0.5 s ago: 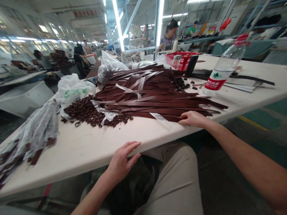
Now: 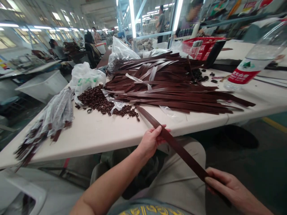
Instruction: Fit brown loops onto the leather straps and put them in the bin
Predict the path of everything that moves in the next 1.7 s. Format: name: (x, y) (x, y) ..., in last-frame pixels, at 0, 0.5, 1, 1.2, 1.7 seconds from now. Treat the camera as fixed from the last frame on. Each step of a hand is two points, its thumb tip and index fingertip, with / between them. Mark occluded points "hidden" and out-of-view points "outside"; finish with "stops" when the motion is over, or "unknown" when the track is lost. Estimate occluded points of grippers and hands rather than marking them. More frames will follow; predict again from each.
bare brown leather strap: (179, 150) (179, 159) (162, 172) (151, 170) (152, 171)
left hand: (168, 130)/(170, 130) (147, 134)/(146, 135) (150, 179)/(152, 174) (140, 178)/(144, 161) (140, 163)/(138, 168)
right hand: (199, 171)/(202, 180) (225, 198)/(222, 194) (172, 168)/(165, 163) (155, 173)/(155, 176) (151, 170)/(149, 161)

